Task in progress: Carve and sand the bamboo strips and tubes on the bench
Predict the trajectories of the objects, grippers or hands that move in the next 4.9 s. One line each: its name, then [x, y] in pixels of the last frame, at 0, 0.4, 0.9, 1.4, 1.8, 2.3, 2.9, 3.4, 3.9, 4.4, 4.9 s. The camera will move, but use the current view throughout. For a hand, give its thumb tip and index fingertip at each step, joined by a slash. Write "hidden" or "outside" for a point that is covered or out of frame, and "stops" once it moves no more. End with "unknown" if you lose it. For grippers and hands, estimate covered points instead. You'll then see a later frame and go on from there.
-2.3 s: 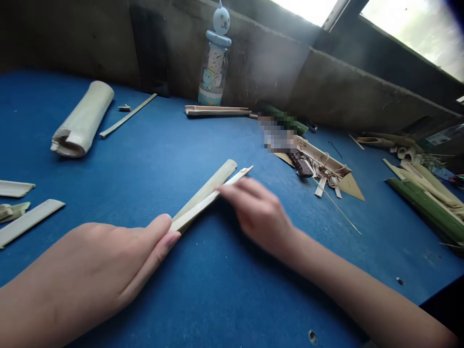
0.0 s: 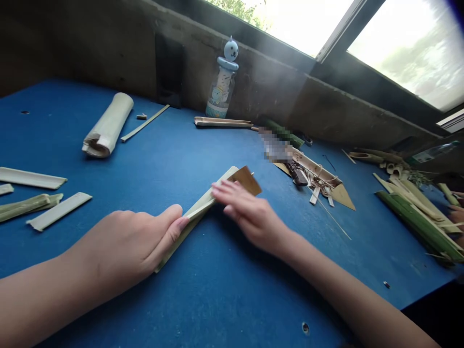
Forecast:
pale split bamboo strip: [205, 204] [193, 220] [205, 203] [192, 214] [203, 208] [208, 209] [214, 211] [210, 214] [209, 219] [202, 230] [200, 224]
brown-backed sandpaper piece: [245, 182] [226, 195] [246, 177] [222, 201] [236, 186] [255, 174] [255, 172] [252, 179] [243, 184] [229, 206] [228, 199]
left hand: [182, 222]/[165, 239] [182, 221]/[170, 235] [189, 218]/[166, 242] [190, 223]/[168, 240] [183, 222]/[166, 243] [185, 238]/[173, 243] [190, 245]/[177, 245] [187, 243]/[173, 243] [188, 241]/[175, 244] [181, 244]/[188, 238] [190, 241]/[175, 240]
right hand: [232, 203]/[214, 188] [218, 218]/[197, 205] [219, 211]/[197, 197] [221, 217]/[197, 204] [237, 198]/[217, 192] [243, 188]/[229, 184] [248, 185]/[235, 178] [238, 198]/[219, 191] [230, 203]/[211, 198] [228, 226]/[198, 219] [228, 219]/[201, 210]

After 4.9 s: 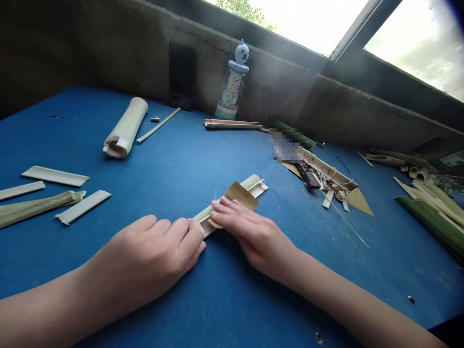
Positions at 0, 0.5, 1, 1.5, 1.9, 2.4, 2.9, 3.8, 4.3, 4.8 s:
pale split bamboo strip: [210, 223] [220, 213] [221, 213] [216, 218] [213, 220] [218, 216] [209, 224] [218, 213] [217, 207] [207, 206]
brown-backed sandpaper piece: [238, 199] [238, 197] [259, 183] [238, 191] [230, 194] [246, 185] [233, 193] [257, 182] [257, 175] [233, 185]
left hand: [200, 240]/[186, 238] [201, 240]/[187, 231] [192, 243]/[187, 231] [193, 242]/[188, 229] [192, 240]/[185, 232] [196, 240]/[182, 242] [195, 240]/[184, 240] [193, 239]/[186, 237] [194, 237]/[181, 244] [189, 214]/[176, 226]
right hand: [237, 220]/[211, 210] [242, 211]/[221, 198] [258, 193]/[252, 194] [238, 205]/[227, 213] [232, 210]/[220, 218] [237, 204]/[223, 210] [227, 214]/[209, 218] [252, 199]/[237, 192] [256, 196]/[236, 187] [243, 198]/[221, 191]

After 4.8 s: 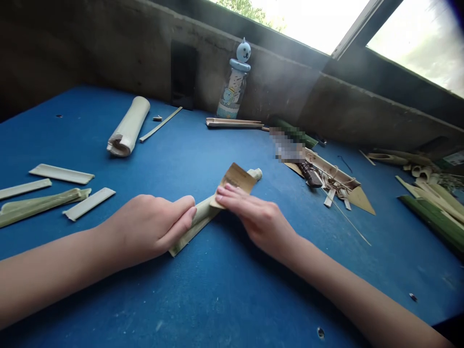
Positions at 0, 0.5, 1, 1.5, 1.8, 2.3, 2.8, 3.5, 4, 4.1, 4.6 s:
pale split bamboo strip: [210, 204] [220, 201] [219, 208] [212, 223] [220, 216] [222, 208] [217, 209] [217, 206] [249, 186] [207, 215] [216, 202]
brown-backed sandpaper piece: [236, 183] [254, 174] [261, 175] [240, 194] [268, 178] [269, 176] [257, 176] [257, 171] [220, 205] [237, 186] [251, 172]
left hand: [193, 211]/[180, 223] [201, 224]/[183, 236] [196, 236]/[183, 243] [196, 240]/[189, 244] [195, 254]/[169, 246] [194, 232]/[178, 244] [198, 229]/[186, 234] [201, 230]/[185, 234] [200, 228]/[187, 229] [202, 225]/[186, 227] [202, 224]/[186, 228]
right hand: [246, 196]/[224, 189] [250, 202]/[223, 194] [259, 195]/[237, 186] [245, 213]/[218, 207] [262, 190]/[245, 179] [263, 187]/[246, 174] [248, 207]/[222, 199] [248, 202]/[224, 191] [237, 221]/[205, 215] [239, 210]/[211, 201] [243, 206]/[215, 198]

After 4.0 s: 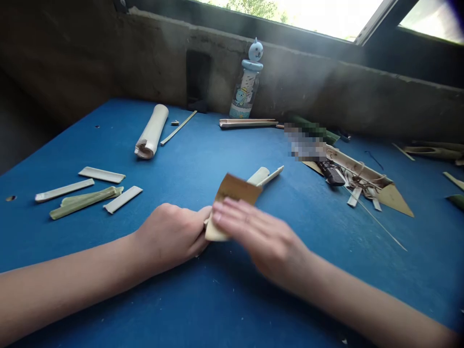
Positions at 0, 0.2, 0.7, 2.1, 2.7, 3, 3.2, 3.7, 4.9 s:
pale split bamboo strip: [262, 183] [222, 211] [231, 199] [222, 215] [212, 216] [230, 210] [231, 204] [236, 198] [236, 190]
brown-backed sandpaper piece: [234, 200] [250, 183] [264, 169] [247, 191] [244, 190] [256, 183] [268, 174] [286, 169] [289, 159]
left hand: [216, 222]/[204, 223] [218, 219]/[203, 221] [218, 218]/[203, 222] [215, 225]/[198, 227] [214, 221]/[199, 228] [209, 224]/[193, 234] [199, 218]/[184, 234] [189, 208]/[180, 225] [214, 215]/[190, 228]
right hand: [251, 216]/[221, 209] [253, 206]/[226, 197] [257, 202]/[229, 194] [266, 203]/[240, 198] [263, 201]/[238, 192] [263, 203]/[238, 198] [268, 197]/[246, 192] [271, 186]/[255, 178] [276, 185]/[256, 170]

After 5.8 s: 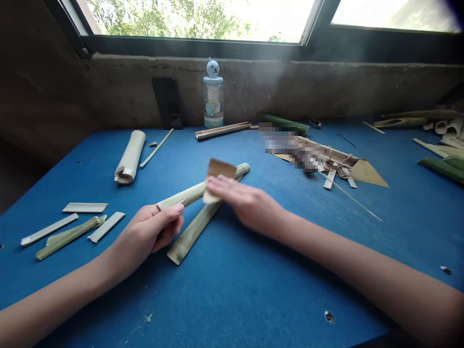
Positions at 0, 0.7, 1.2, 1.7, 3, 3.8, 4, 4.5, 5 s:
pale split bamboo strip: [199, 190] [213, 200] [212, 210] [212, 204] [209, 205] [213, 211] [213, 209] [215, 205] [217, 201]
brown-backed sandpaper piece: [220, 178] [255, 168] [238, 199] [243, 177] [224, 178] [228, 184] [240, 174] [255, 163] [247, 163]
left hand: [185, 202]/[175, 238] [187, 216]/[163, 238] [194, 231]/[182, 227] [191, 224]/[181, 222] [187, 219]/[172, 236] [182, 232]/[195, 232] [183, 232]/[192, 233] unknown
right hand: [239, 191]/[211, 181] [268, 157]/[259, 159] [236, 214]/[223, 192] [253, 182]/[240, 173] [232, 200]/[211, 193] [234, 206]/[213, 200] [246, 195]/[223, 187] [254, 184]/[233, 176] [251, 184]/[227, 175]

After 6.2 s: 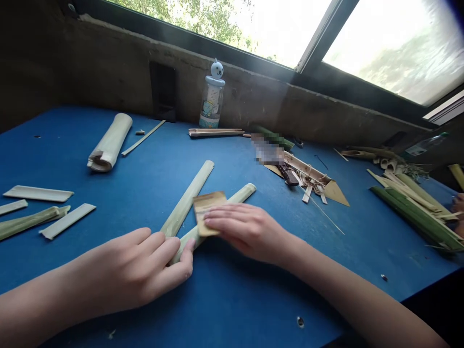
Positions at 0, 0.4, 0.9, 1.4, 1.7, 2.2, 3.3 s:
pale split bamboo strip: [196, 233] [207, 224] [206, 219] [204, 220] [205, 218] [204, 219] [213, 213]
brown-backed sandpaper piece: [210, 212] [241, 213] [237, 199] [235, 189] [234, 184] hidden hidden
left hand: [171, 253]/[184, 253] [171, 254]/[185, 251] [171, 246]/[181, 246] [174, 250]/[181, 247] [170, 247]/[181, 246] [172, 248]/[180, 249] [177, 265]/[195, 256]
right hand: [215, 233]/[202, 231] [239, 206]/[241, 221] [250, 209]/[229, 193] [228, 217]/[210, 208] [236, 195]/[226, 194] [228, 205]/[215, 201] [248, 180]/[236, 175]

